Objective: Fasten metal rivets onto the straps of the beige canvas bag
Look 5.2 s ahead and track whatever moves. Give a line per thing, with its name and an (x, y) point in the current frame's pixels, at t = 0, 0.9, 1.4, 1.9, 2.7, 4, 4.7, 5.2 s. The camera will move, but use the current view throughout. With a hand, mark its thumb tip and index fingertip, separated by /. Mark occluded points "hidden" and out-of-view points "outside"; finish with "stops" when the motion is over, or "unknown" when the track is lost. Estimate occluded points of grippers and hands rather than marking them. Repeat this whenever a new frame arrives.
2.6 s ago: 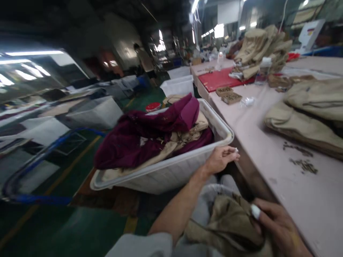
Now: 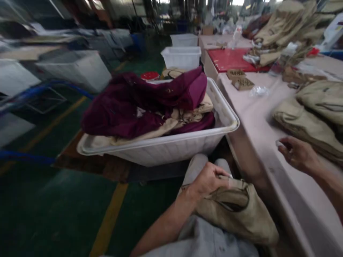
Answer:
beige canvas bag with white-wrapped handle: (236, 211) (235, 222) (237, 224) (239, 226) (242, 228) (233, 216) (251, 213) (262, 202)
small metal rivet: hidden (243, 191) (246, 195) (250, 199) (254, 196) hidden hidden hidden
left hand: (238, 201)/(237, 192) (241, 198)/(241, 190) (246, 203)/(246, 194) (248, 206)/(249, 196) (253, 209)/(253, 198) (243, 196)/(241, 197) (249, 188)/(248, 191) (248, 184)/(245, 189)
right hand: (284, 154)/(284, 156) (252, 201)/(244, 196) (256, 204)/(248, 200) (259, 208)/(252, 204) (257, 201)/(260, 208) (256, 209)/(252, 205) (313, 174)/(311, 173) (301, 165)/(302, 167)

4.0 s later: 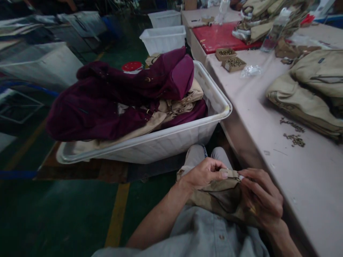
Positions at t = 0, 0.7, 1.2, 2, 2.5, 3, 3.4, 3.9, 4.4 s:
beige canvas bag with white-wrapped handle: (222, 198) (239, 192) (250, 180) (236, 203) (238, 205) (240, 207) (241, 206) (241, 210) (238, 208)
left hand: (231, 178)/(230, 178) (236, 168)/(236, 171) (236, 165)/(233, 169) (242, 185)/(238, 176) (244, 184)/(245, 179) (247, 184)/(249, 179) (246, 187)/(250, 185) (242, 192)/(240, 178) (240, 190)/(237, 174)
right hand: (244, 187)/(240, 185) (295, 142)/(293, 141) (284, 136)/(285, 138) (285, 147)/(289, 150) (257, 182)/(252, 182) (259, 184)/(256, 185) (256, 184)/(258, 182) (252, 189)/(251, 188) (249, 188)/(251, 191)

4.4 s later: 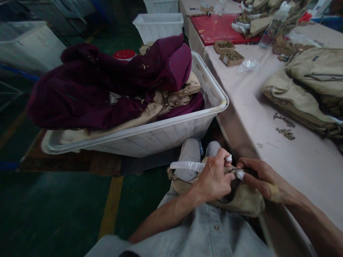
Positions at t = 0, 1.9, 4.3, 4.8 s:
beige canvas bag with white-wrapped handle: (230, 194) (229, 201) (243, 193) (232, 195)
left hand: (233, 178)/(231, 163) (204, 173)/(205, 172) (216, 161)/(214, 162) (216, 161)/(217, 159)
right hand: (241, 175)/(243, 178) (248, 168)/(245, 146) unknown

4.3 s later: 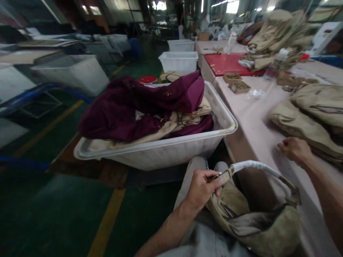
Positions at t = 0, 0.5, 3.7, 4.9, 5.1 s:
beige canvas bag with white-wrapped handle: (257, 218) (246, 219) (236, 223) (243, 203) (245, 202)
left hand: (229, 180)/(227, 182) (229, 180)/(229, 179) (238, 199)/(234, 188) (223, 177)/(221, 180) (225, 176)/(223, 179)

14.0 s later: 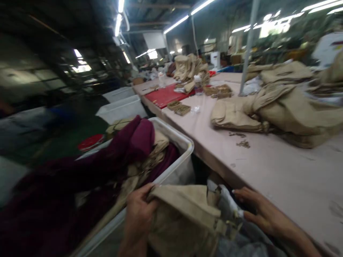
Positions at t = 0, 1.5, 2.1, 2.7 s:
beige canvas bag with buckled strap: hidden (199, 214) (205, 214) (200, 223)
right hand: (241, 217)/(233, 200) (221, 194)/(218, 187) (234, 184)/(235, 183) (230, 183)/(222, 173)

